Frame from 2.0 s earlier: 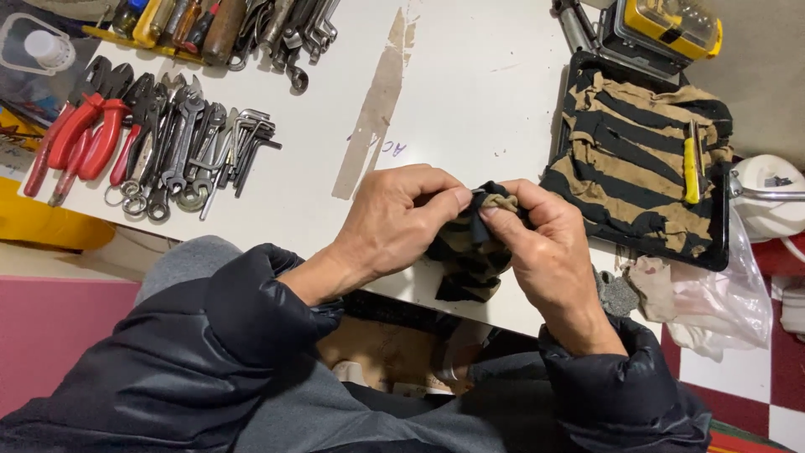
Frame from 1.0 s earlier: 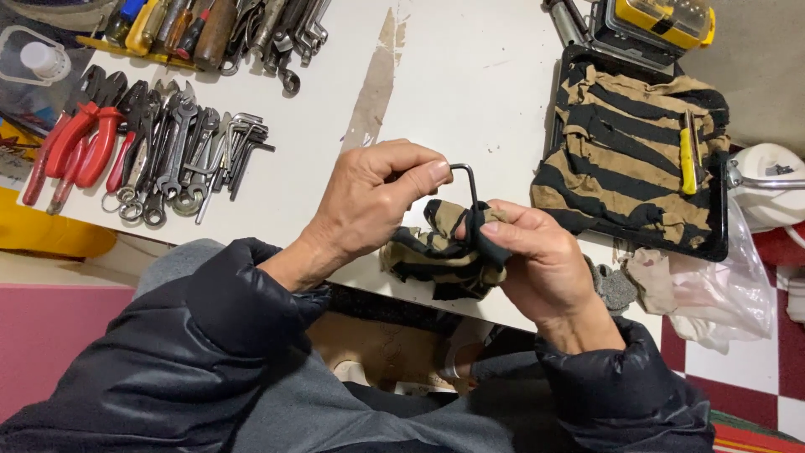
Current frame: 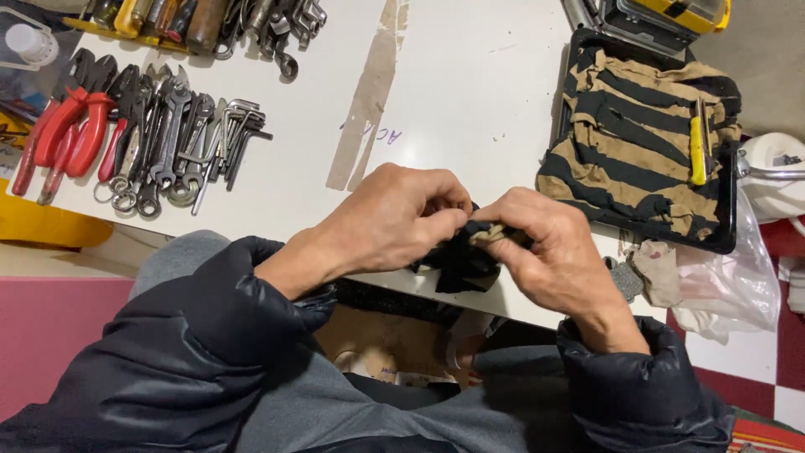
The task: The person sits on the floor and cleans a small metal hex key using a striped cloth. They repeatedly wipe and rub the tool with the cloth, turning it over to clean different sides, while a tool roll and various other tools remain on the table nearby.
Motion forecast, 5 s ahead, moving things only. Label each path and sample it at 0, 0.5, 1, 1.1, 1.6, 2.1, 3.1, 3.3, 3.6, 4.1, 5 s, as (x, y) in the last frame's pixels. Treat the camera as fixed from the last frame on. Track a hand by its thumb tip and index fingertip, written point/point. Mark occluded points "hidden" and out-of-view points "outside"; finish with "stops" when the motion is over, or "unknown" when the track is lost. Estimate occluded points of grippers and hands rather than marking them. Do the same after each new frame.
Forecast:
small L-shaped metal hex key: (482, 191) (481, 192) (479, 192) (484, 197) (493, 198) (485, 201) (498, 195) (496, 203) (516, 183) (515, 183) (501, 213)
black and tan striped cloth: (468, 252) (491, 223) (486, 226) (492, 224) (497, 225) (489, 231) (490, 231) (493, 229) (488, 224) (489, 233) (506, 231)
left hand: (462, 220)/(465, 217) (449, 196)/(455, 193) (471, 194)/(475, 208) (473, 194)/(476, 212) (477, 193)/(476, 218) (478, 208)/(463, 210) (479, 198)/(475, 215) (483, 201)/(480, 217) (479, 193)/(480, 221) (480, 192)/(472, 225) (478, 199)/(480, 238)
right hand: (477, 233)/(469, 224) (545, 175)/(533, 187) (501, 183)/(489, 171) (515, 178)/(503, 167) (520, 172)/(510, 171) (515, 177)/(509, 189) (509, 189)/(494, 208) (526, 177)/(511, 202) (503, 207)/(488, 210) (501, 204)/(488, 208) (546, 175)/(537, 177)

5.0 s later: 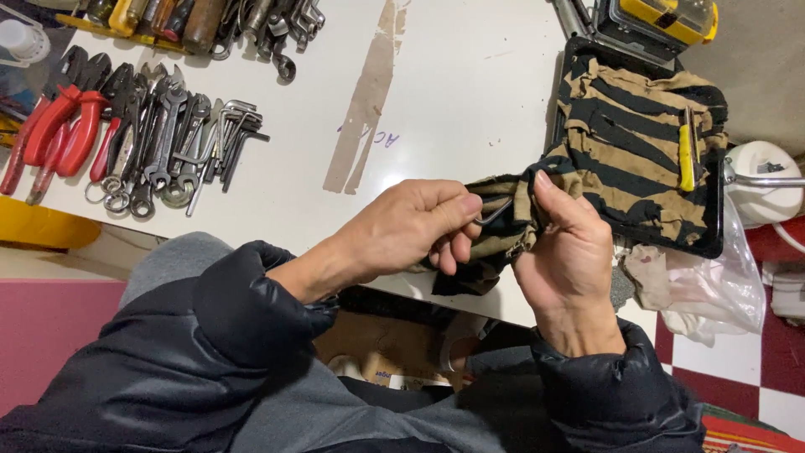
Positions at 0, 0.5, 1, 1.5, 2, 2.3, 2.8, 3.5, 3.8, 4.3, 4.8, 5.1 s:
small L-shaped metal hex key: (496, 213) (500, 207) (496, 184) (466, 202) (472, 217) (475, 222) (475, 210) (475, 221) (465, 228) (471, 219) stops
black and tan striped cloth: (501, 232) (503, 228) (498, 226) (476, 227) (474, 234) (475, 237) (470, 236) (466, 249) stops
left hand: (474, 199)/(475, 238) (489, 216)/(488, 213) (468, 196)/(478, 198) (452, 204)/(460, 218) (460, 210)/(461, 217) (455, 210)/(459, 216) (456, 219)/(456, 212) (448, 206)/(444, 184) (455, 228)/(450, 205) (437, 197)/(436, 173) (454, 216)/(468, 211) (441, 199)/(451, 201)
right hand: (539, 176)/(531, 178) (538, 177)/(531, 178) (556, 169)/(545, 169) (486, 215)/(473, 205) (483, 225)/(479, 233) (481, 232)/(483, 250) (461, 228)/(464, 244) (483, 233)/(484, 245) (467, 235)/(469, 246) (481, 238)/(478, 249) (473, 227)/(471, 240) (480, 236)/(477, 252)

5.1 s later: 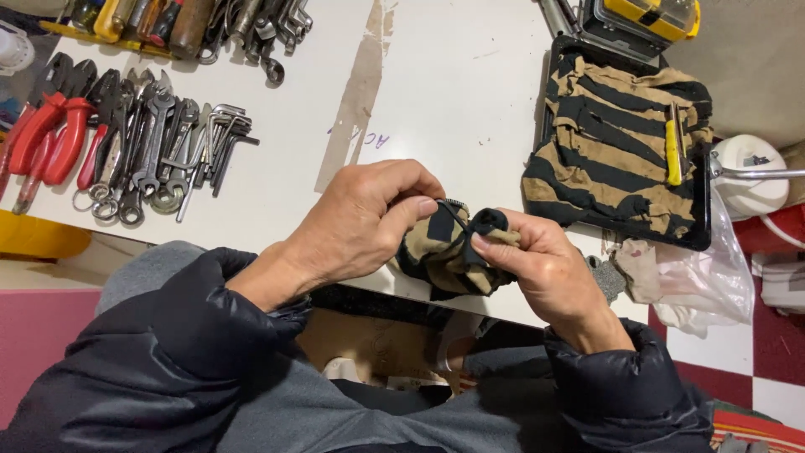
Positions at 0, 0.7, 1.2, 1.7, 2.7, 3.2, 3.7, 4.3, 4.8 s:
small L-shaped metal hex key: (458, 219) (462, 214) (461, 219) (469, 217) (462, 215) (456, 209) (472, 220) (472, 215) (472, 194)
black and tan striped cloth: (455, 252) (461, 248) (471, 243) (478, 240) (464, 238) (463, 234) (480, 238) (479, 242) (489, 221)
left hand: (431, 198)/(440, 200) (430, 193)/(438, 195) (437, 220)/(446, 228) (450, 218)/(458, 222) (443, 212)/(451, 212) (446, 210)/(456, 219) (455, 220)/(464, 218) (454, 217)/(467, 215) (482, 190)/(483, 209)
right hand: (470, 234)/(468, 250) (482, 228)/(482, 239) (497, 212)/(494, 229) (501, 194)/(498, 221) (489, 217)/(484, 221) (479, 221)/(466, 196) (501, 231)/(489, 230) (501, 223)/(498, 233) (506, 203)/(494, 175)

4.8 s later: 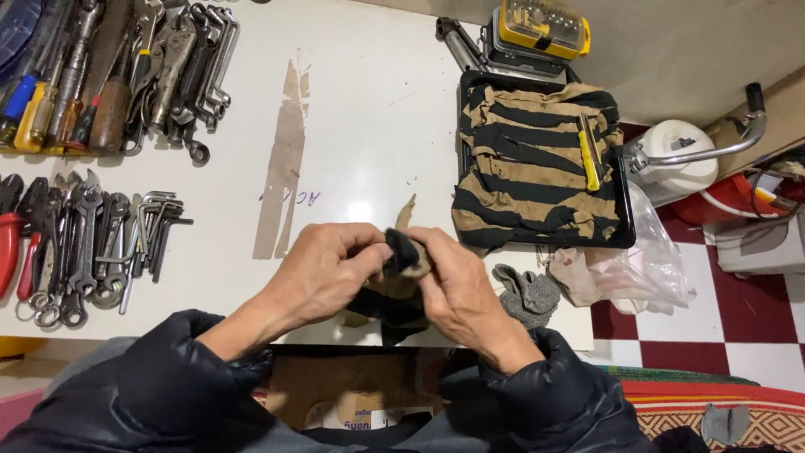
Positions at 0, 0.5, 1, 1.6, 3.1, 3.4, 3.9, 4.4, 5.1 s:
small L-shaped metal hex key: (380, 254) (376, 236) hidden hidden hidden (377, 240) (375, 233) (363, 235) (373, 232)
black and tan striped cloth: (396, 279) (407, 259) (386, 283) (384, 257) (387, 271) (405, 256) (415, 253) (392, 253) (404, 251)
left hand: (384, 252)/(392, 267) (353, 238)/(363, 243) (366, 260)/(371, 263) (366, 249)/(342, 271) (362, 249)/(355, 257) (355, 236)/(354, 254) (349, 229)/(355, 242) (352, 236)/(360, 257) (347, 230)/(359, 243)
right hand: (409, 260)/(394, 236) (441, 229)/(427, 228) (409, 265)/(393, 263) (401, 260)/(399, 269) (399, 249)/(405, 265) (435, 217)/(432, 232) (440, 226)/(428, 219) (409, 226)/(408, 222) (431, 222)/(422, 221)

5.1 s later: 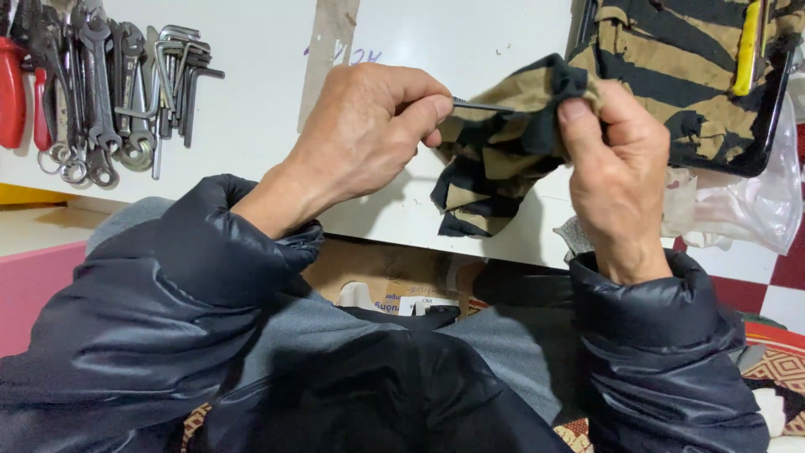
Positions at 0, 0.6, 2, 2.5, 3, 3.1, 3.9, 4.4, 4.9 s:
small L-shaped metal hex key: (481, 107) (496, 129) (478, 116) (471, 131) (465, 143) (466, 144) (479, 101) (498, 117) (481, 146)
black and tan striped cloth: (509, 141) (497, 174) (505, 162) (484, 169) (486, 170) (486, 172) (490, 177) (516, 150) (495, 175)
left hand: (446, 100)/(455, 122) (437, 117)/(477, 120) (452, 123)/(467, 135) (455, 137)/(472, 143) (456, 138)/(460, 160) (454, 139)/(461, 158) (483, 107)/(484, 108) (479, 137)/(484, 136) (483, 168)/(484, 154)
right hand: (563, 103)/(544, 99) (526, 121)/(542, 162) (537, 126)/(527, 120) (504, 142)/(513, 164) (503, 138)/(500, 158) (506, 141)/(502, 159) (501, 112)/(501, 144) (567, 86)/(533, 93) (512, 127)/(503, 105)

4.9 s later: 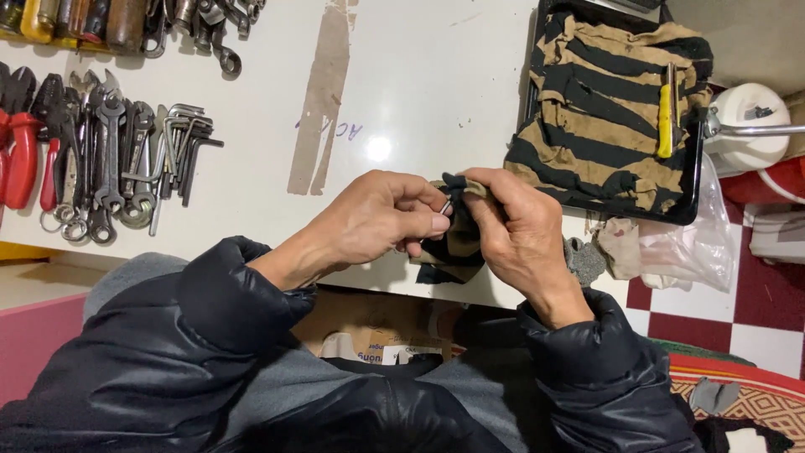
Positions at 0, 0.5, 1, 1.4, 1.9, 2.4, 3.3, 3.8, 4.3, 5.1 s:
small L-shaped metal hex key: (445, 206) (446, 197) (447, 203) (446, 200) (452, 200) (447, 191) (458, 177) (458, 176) (461, 191) (470, 171)
black and tan striped cloth: (458, 230) (471, 212) (454, 229) (455, 228) (459, 231) (450, 232) (450, 229) (449, 228) (464, 223) (452, 231)
left hand: (447, 225)/(449, 212) (442, 213)/(443, 207) (444, 218)/(447, 215) (440, 214)/(443, 213) (441, 219)/(446, 217) (435, 201)/(441, 192) (434, 202)/(448, 200) (437, 208)/(454, 204) (444, 213)/(463, 207) (438, 208)/(459, 212)
right hand: (469, 191)/(460, 174) (511, 166)/(500, 152) (473, 192)/(471, 203) (478, 186)/(479, 201) (480, 190)/(480, 215) (474, 188)/(477, 221) (465, 184)/(454, 196) (457, 186)/(449, 189) (472, 184)/(482, 173) (455, 193)/(463, 198)

